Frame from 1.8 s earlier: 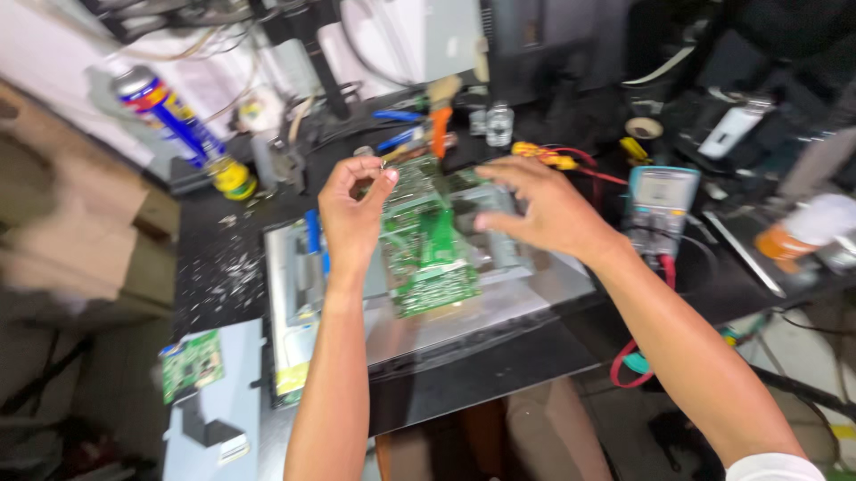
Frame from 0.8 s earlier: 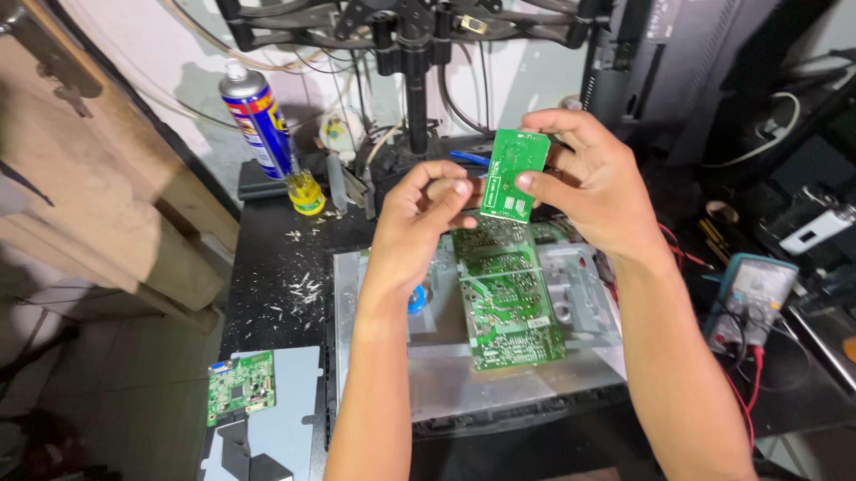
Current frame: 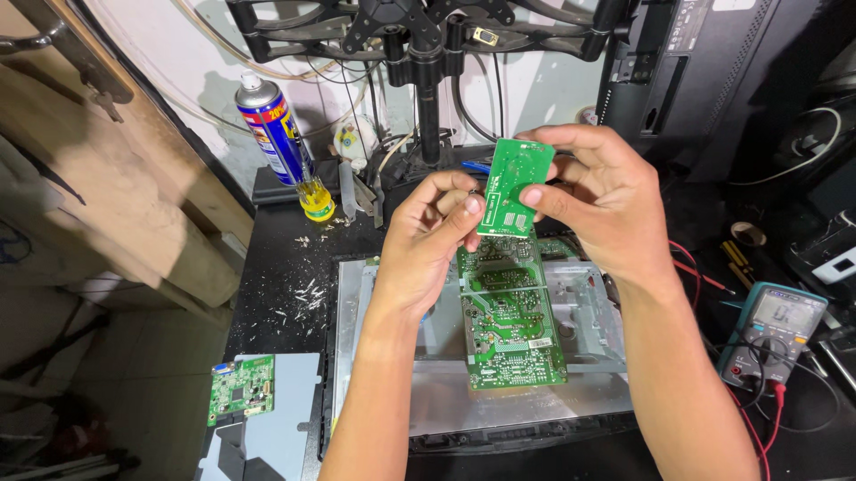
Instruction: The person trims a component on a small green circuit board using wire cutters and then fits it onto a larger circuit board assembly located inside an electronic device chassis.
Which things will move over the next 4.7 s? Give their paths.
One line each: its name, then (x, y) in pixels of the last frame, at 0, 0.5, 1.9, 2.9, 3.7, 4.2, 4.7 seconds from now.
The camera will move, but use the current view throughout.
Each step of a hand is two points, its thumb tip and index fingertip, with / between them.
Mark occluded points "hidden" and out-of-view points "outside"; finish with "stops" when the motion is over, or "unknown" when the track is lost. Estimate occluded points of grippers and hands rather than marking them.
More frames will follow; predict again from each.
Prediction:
small green circuit board: (515, 187) (507, 179) (518, 178) (502, 232) (519, 246) stops
red-handled pliers: (653, 263) (653, 263) (653, 263) (653, 263) (653, 263) (643, 263) (677, 236)
tiny black component with metal legs: (475, 195) (471, 191) (470, 191) (487, 188) (527, 218) (525, 226) (539, 227)
left hand: (476, 202)/(475, 187) (473, 199)/(471, 183) (477, 202)/(469, 182) (484, 197)/(481, 181) (521, 223)/(515, 215) (530, 234)/(519, 224) (546, 239)/(531, 230)
right hand: (523, 195)/(536, 138) (509, 205)/(528, 129) (569, 155)/(539, 119) (504, 247)/(506, 208) (630, 243)/(621, 231) (592, 260)/(587, 247) (646, 221)/(648, 210)

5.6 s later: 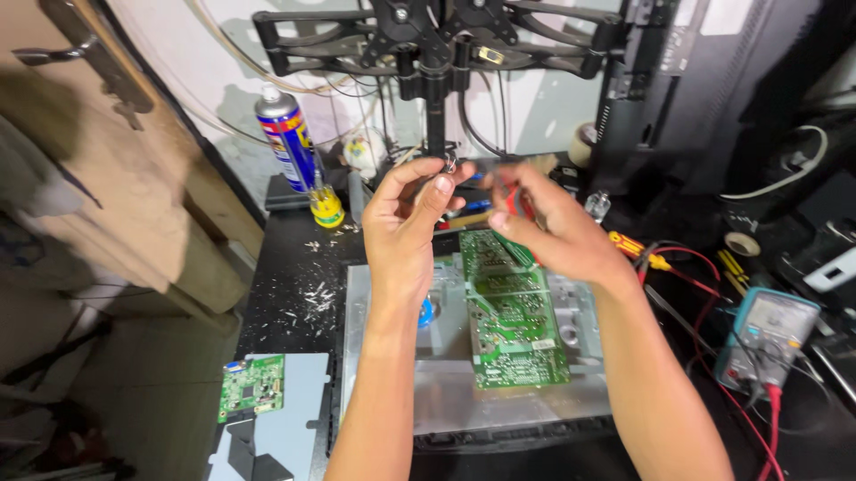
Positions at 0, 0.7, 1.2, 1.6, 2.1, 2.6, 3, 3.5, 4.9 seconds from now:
tiny black component with metal legs: (448, 167) (472, 176) (472, 177) (473, 178) (472, 181) stops
left hand: (445, 179)/(443, 164) (466, 190)/(464, 173) (468, 192)/(462, 179) (468, 192)/(462, 179) (469, 195)/(461, 183) (469, 194)/(460, 190) (469, 192)/(461, 186) (470, 195)/(462, 194) (467, 195)/(466, 182)

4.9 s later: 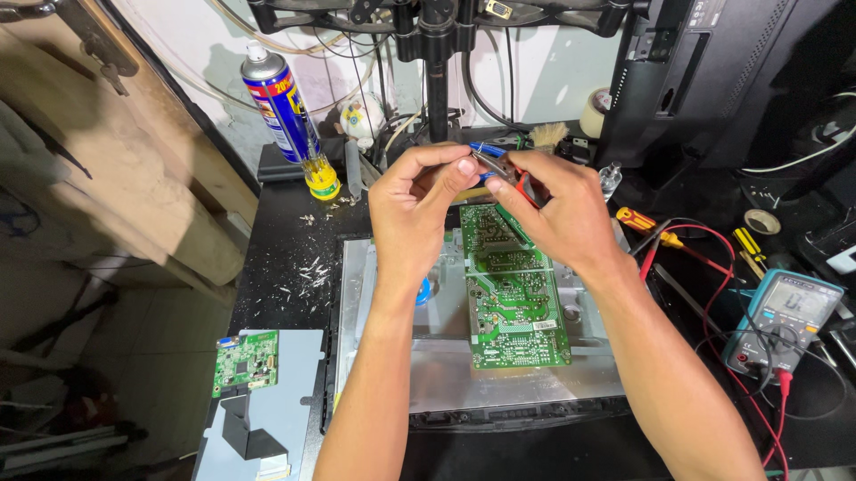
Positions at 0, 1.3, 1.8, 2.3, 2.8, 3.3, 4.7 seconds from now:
left hand: (466, 165)/(465, 150) (470, 166)/(468, 151) (474, 169)/(469, 158) (469, 165)/(461, 154) (475, 172)/(467, 160) (486, 179)/(479, 168) (483, 175)/(475, 163)

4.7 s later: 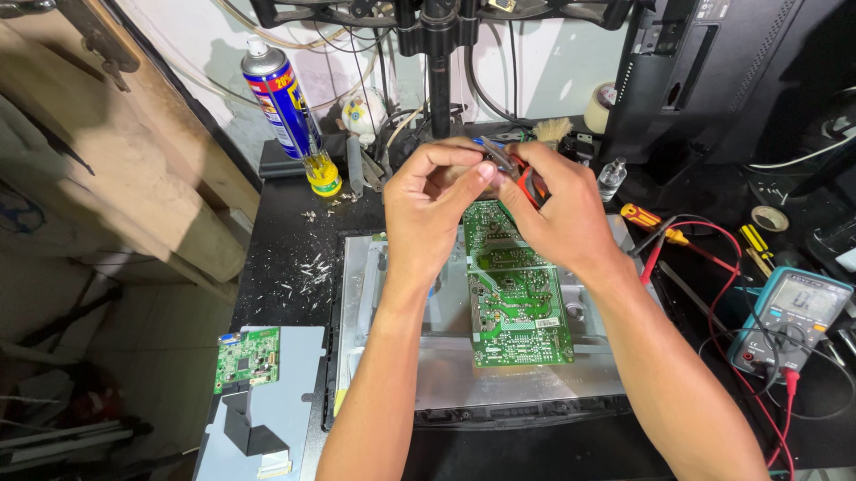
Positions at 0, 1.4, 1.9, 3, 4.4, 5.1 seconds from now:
left hand: (483, 171)/(475, 158) (475, 158)/(474, 143) (476, 164)/(477, 149) (469, 161)/(472, 151) (473, 160)/(477, 147) (463, 152)/(471, 142)
right hand: (499, 183)/(509, 159) (500, 174)/(510, 147) (501, 177)/(513, 145) (506, 182)/(512, 144) (502, 173)/(510, 137) (501, 176)/(506, 151)

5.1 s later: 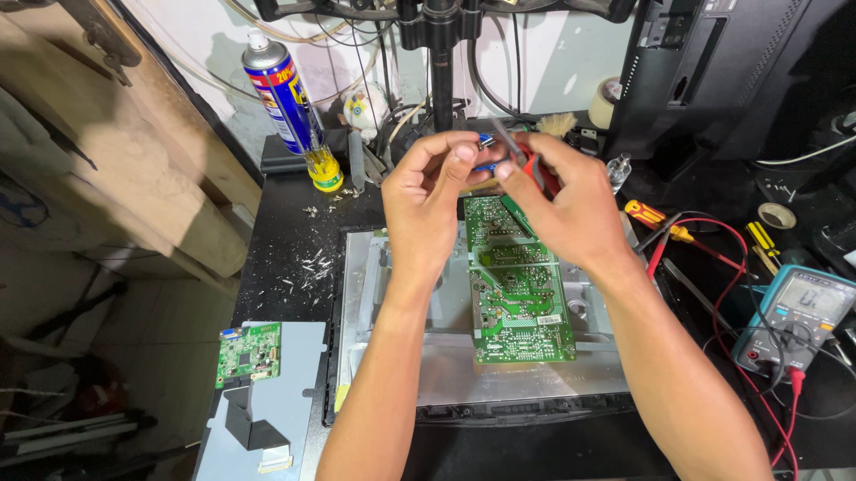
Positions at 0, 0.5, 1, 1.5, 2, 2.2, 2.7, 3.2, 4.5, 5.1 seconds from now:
red-handled pliers: (527, 162) (532, 157) (530, 168) (530, 171) (532, 172) (528, 166) (570, 146) (563, 147) (548, 155) (551, 150)
tiny black component with metal legs: (481, 143) (478, 138) (478, 144) (482, 150) (484, 150) (481, 147) (491, 152) (510, 164) (503, 162) (494, 153)
left hand: (467, 148)/(475, 138) (463, 143)/(472, 137) (460, 143)/(475, 141) (466, 148)/(483, 149) (469, 145)/(486, 148) (467, 147)/(480, 144) (479, 153)/(486, 146) (499, 166)/(506, 155) (499, 169)/(496, 151) (490, 159)/(487, 145)
right hand: (505, 172)/(510, 147) (506, 162)/(514, 140) (504, 173)/(519, 147) (504, 175)/(517, 151) (507, 176)/(518, 151) (507, 175)/(520, 151) (528, 153)/(541, 136) (520, 167)/(535, 146) (509, 164)/(528, 148) (516, 159)/(529, 142)

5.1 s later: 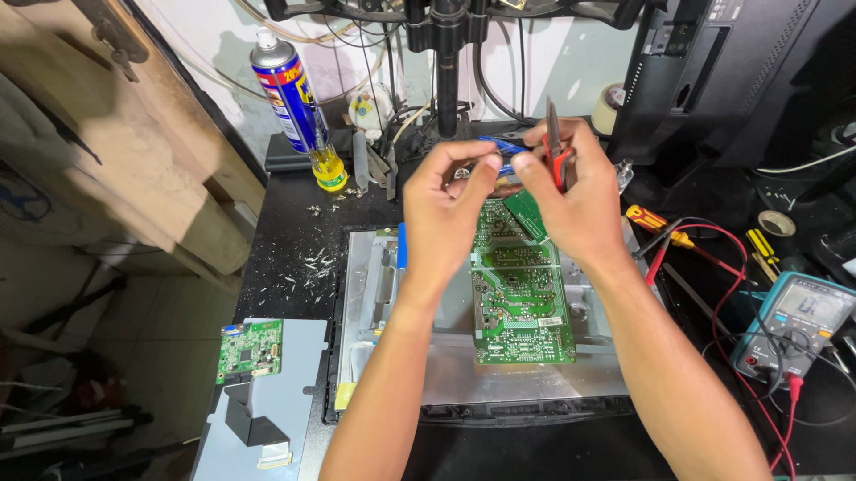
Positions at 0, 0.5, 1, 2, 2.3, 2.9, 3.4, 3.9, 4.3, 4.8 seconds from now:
red-handled pliers: (555, 151) (507, 153) (504, 153) (498, 149) (499, 151) (573, 117) (593, 174) (635, 243) (626, 251) (655, 283)
tiny black component with metal legs: (499, 154) (484, 142) (482, 145) (484, 145) (486, 145) (491, 149) (523, 191) (487, 276) (476, 267) (490, 276)
left hand: (495, 160)/(492, 146) (476, 152)/(475, 145) (477, 156)/(476, 149) (481, 156)/(474, 145) (482, 158)/(477, 149) (489, 159)/(482, 138) (518, 203)/(511, 173) (487, 284)/(487, 269) (479, 274)/(473, 263) (494, 284)/(484, 278)
right hand: (521, 160)/(534, 143) (518, 158)/(508, 153) (517, 158)/(505, 155) (503, 160)/(512, 141) (504, 162)/(515, 144) (579, 125)/(577, 117) (602, 183)/(608, 174) (626, 251)/(638, 238) (622, 259)/(630, 234) (551, 233)/(557, 224)

